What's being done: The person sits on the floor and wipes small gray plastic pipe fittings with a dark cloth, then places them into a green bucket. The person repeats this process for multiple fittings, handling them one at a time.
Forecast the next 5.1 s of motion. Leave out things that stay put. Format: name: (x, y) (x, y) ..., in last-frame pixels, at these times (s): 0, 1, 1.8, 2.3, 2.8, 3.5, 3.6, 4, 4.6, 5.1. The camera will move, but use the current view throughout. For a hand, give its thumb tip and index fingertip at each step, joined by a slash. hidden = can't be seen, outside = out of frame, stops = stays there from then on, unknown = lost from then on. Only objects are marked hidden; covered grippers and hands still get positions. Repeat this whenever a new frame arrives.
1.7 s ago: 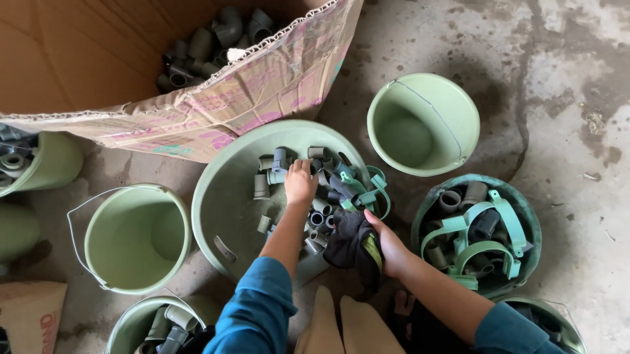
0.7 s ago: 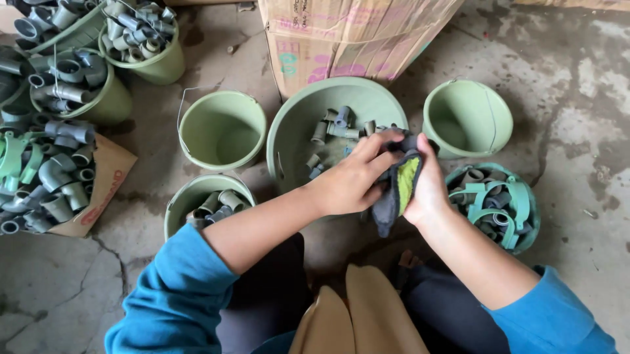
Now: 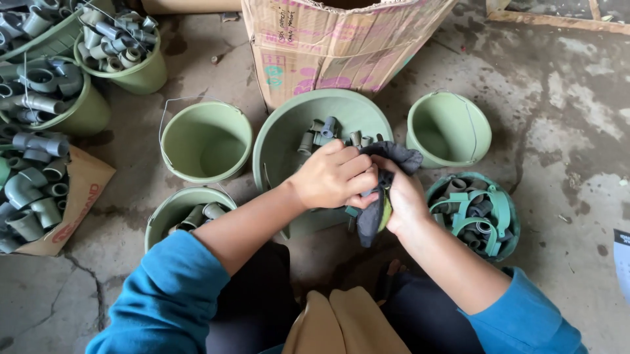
dark gray cloth with lime-green underside: (382, 189) (377, 163) (407, 153) (397, 154) (396, 163) (381, 192) (383, 197) (398, 237) (385, 226) (388, 215)
blue-gray pipe fitting: hidden (357, 159) (377, 161) (366, 177) (355, 176) (358, 186) (357, 191) (356, 221) (352, 209) (345, 177)
left hand: (379, 199)/(369, 178) (362, 162)/(355, 153) (376, 174)/(368, 151) (351, 149)/(360, 167) (370, 178)/(363, 164) (367, 207)/(379, 168) (365, 214)/(376, 173) (364, 238)/(365, 210) (344, 179)/(347, 198) (354, 195)/(346, 165)
right hand: (377, 156)/(384, 173) (374, 130)/(384, 136) (387, 141)/(399, 137) (388, 149)/(386, 136) (429, 117)/(386, 129) (395, 158)/(370, 167) (395, 170)/(380, 172) (379, 233)/(382, 214) (363, 235)/(364, 219) (377, 182)/(368, 182)

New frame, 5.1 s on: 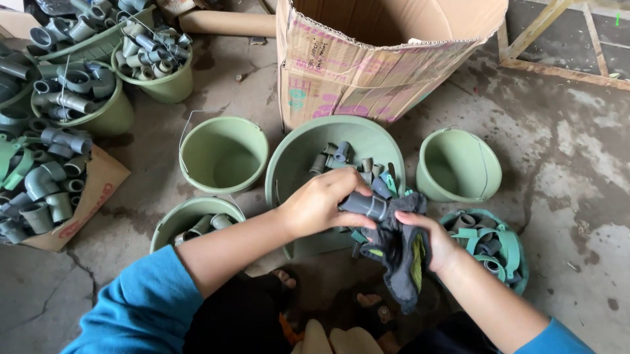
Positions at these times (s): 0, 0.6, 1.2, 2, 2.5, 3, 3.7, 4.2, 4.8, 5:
dark gray cloth with lime-green underside: (401, 248) (388, 223) (407, 195) (388, 223) (380, 252) (386, 215) (252, 211) (204, 225) (238, 215) (314, 191)
blue-gray pipe fitting: (366, 206) (365, 199) (364, 192) (348, 234) hidden hidden (160, 227) (188, 230) (197, 220) (200, 217)
left hand: (373, 225)/(368, 194) (375, 231)/(367, 220) (373, 213)/(362, 185) (365, 208)/(371, 227) (372, 210)/(363, 208) (372, 225)/(371, 197) (168, 228)/(155, 215) (200, 239)/(187, 224) (217, 225)/(205, 203) (261, 213)/(261, 190)
right hand: (392, 213)/(382, 212) (384, 194)/(381, 197) (406, 191)/(396, 169) (371, 231)/(370, 229) (366, 227)/(371, 223) (383, 205)/(388, 191) (249, 161)/(234, 185) (192, 183)/(186, 205) (234, 192)/(235, 200) (314, 171)/(312, 177)

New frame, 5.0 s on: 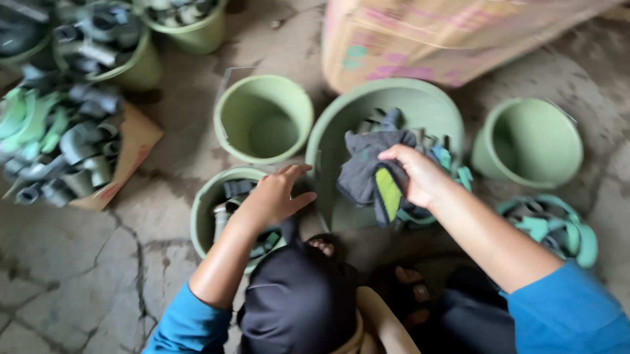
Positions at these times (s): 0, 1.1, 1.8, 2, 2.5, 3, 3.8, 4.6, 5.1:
dark gray cloth with lime-green underside: (374, 174) (492, 195) (481, 186) (501, 190) (486, 212) (484, 221) (495, 203) (478, 251) (522, 187)
olive-gray pipe fitting: hidden hidden (469, 162) (470, 176) (477, 220) (476, 210) (458, 192) (489, 218) (452, 189)
left hand: (312, 196)/(310, 168) (380, 175)/(382, 174) (460, 178)/(462, 156) (464, 200)/(457, 169) (486, 238)/(484, 213) (498, 234)/(462, 195) (474, 205)/(446, 198) (478, 222)/(507, 199) (465, 206)/(457, 170)
right hand: (376, 151)/(371, 157) (509, 174)/(493, 180) (512, 154)/(483, 159) (565, 151)/(492, 127) (467, 207)/(487, 153) (481, 183)/(484, 178) (487, 204)/(495, 189) (483, 189)/(464, 185) (590, 189)/(556, 145)

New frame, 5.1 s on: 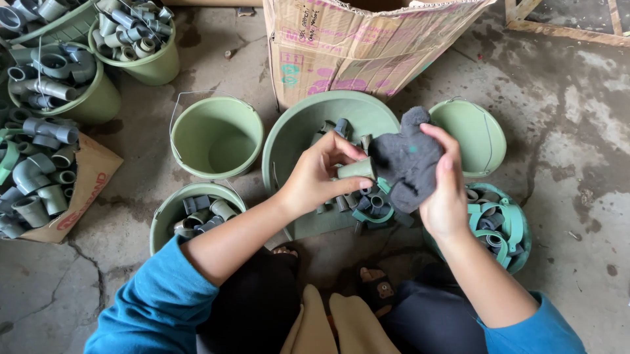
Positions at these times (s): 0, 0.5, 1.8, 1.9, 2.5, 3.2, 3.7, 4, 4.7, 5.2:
dark gray cloth with lime-green underside: (407, 162) (387, 204) (410, 203) (405, 203) (390, 186) (399, 193) (393, 195) (390, 209) (389, 206) (395, 209)
olive-gray pipe fitting: (356, 171) (374, 190) (363, 164) (364, 164) (352, 177) (359, 171) (353, 189) (363, 173) (363, 172) (339, 147)
left hand: (368, 185)/(360, 155) (385, 206)/(371, 178) (357, 172)/(365, 142) (359, 173)/(368, 142) (342, 154)/(352, 170) (357, 172)/(360, 170) (349, 157)/(360, 182) (361, 184)/(359, 165) (364, 182)/(365, 157) (347, 162)/(344, 123)
right hand: (448, 155)/(427, 125) (398, 161)/(392, 157) (418, 188)/(402, 155) (408, 189)/(396, 158) (383, 190)/(365, 185) (384, 180)/(384, 169) (375, 199)/(374, 192) (397, 174)/(389, 170) (391, 171)/(391, 167) (390, 192)/(387, 181)

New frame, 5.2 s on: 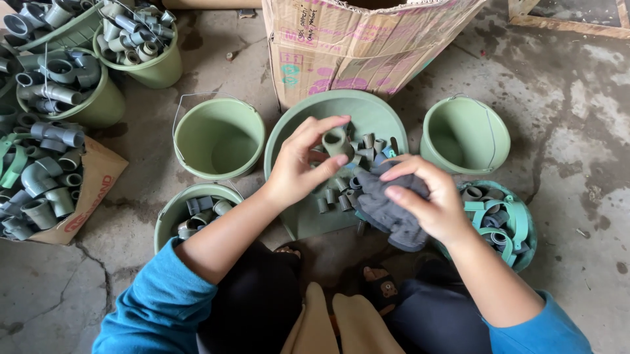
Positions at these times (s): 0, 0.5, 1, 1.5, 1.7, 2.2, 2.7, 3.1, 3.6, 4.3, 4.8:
dark gray cloth with lime-green underside: (393, 206) (403, 204) (391, 203) (387, 210) (376, 181) (403, 203) (410, 194) (390, 194) (289, 191) (222, 228) (226, 229)
olive-gray pipe fitting: (337, 144) (366, 176) (359, 188) (366, 183) (348, 192) (341, 190) (351, 158) (373, 180) (218, 169) (190, 238) (178, 225)
left hand: (345, 158)/(341, 120) (372, 182)/(372, 158) (355, 170)/(356, 189) (364, 165)/(358, 177) (349, 157)/(359, 193) (347, 150)/(345, 206) (353, 168)/(348, 145) (378, 192)/(367, 167) (231, 186)/(204, 155) (201, 243)/(188, 243) (180, 227)/(167, 225)
right hand: (388, 188)/(385, 178) (385, 181)/(391, 167) (376, 191)/(374, 186) (381, 174)/(392, 175) (358, 207)/(364, 206) (385, 209)/(394, 201) (421, 158)/(406, 141) (418, 140)/(401, 149) (281, 125)/(261, 145) (203, 194)/(205, 214) (211, 198)/(216, 213)

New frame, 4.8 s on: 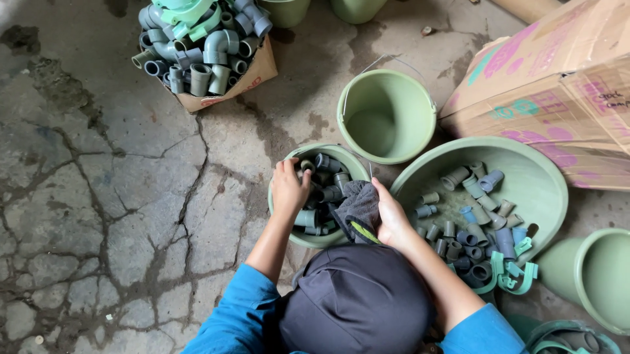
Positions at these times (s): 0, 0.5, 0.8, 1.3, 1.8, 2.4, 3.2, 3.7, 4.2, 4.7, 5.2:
dark gray cloth with lime-green underside: (358, 210) (487, 243) (570, 294) (577, 296) (565, 300) (577, 282) outside (598, 323) (550, 353) (569, 287) outside
dark gray pipe fitting: hidden hidden hidden hidden hidden (599, 262) outside (602, 317) (610, 331) (619, 348) outside
left hand: (308, 172)/(296, 161) (390, 208)/(391, 191) (438, 247)/(445, 231) (459, 225)/(458, 221) (458, 229)/(457, 227) (590, 276)/(619, 259) outside outside outside/(621, 345) (600, 284)/(573, 269) outside/(629, 349)
right hand: (369, 176)/(355, 188) (485, 232)/(500, 215) (580, 300)/(590, 283) (590, 305)/(591, 291) (578, 301)/(576, 287) (604, 280)/(595, 267) outside (555, 325)/(598, 294) (542, 350)/(559, 344) (556, 285)/(582, 285) outside/(519, 318)

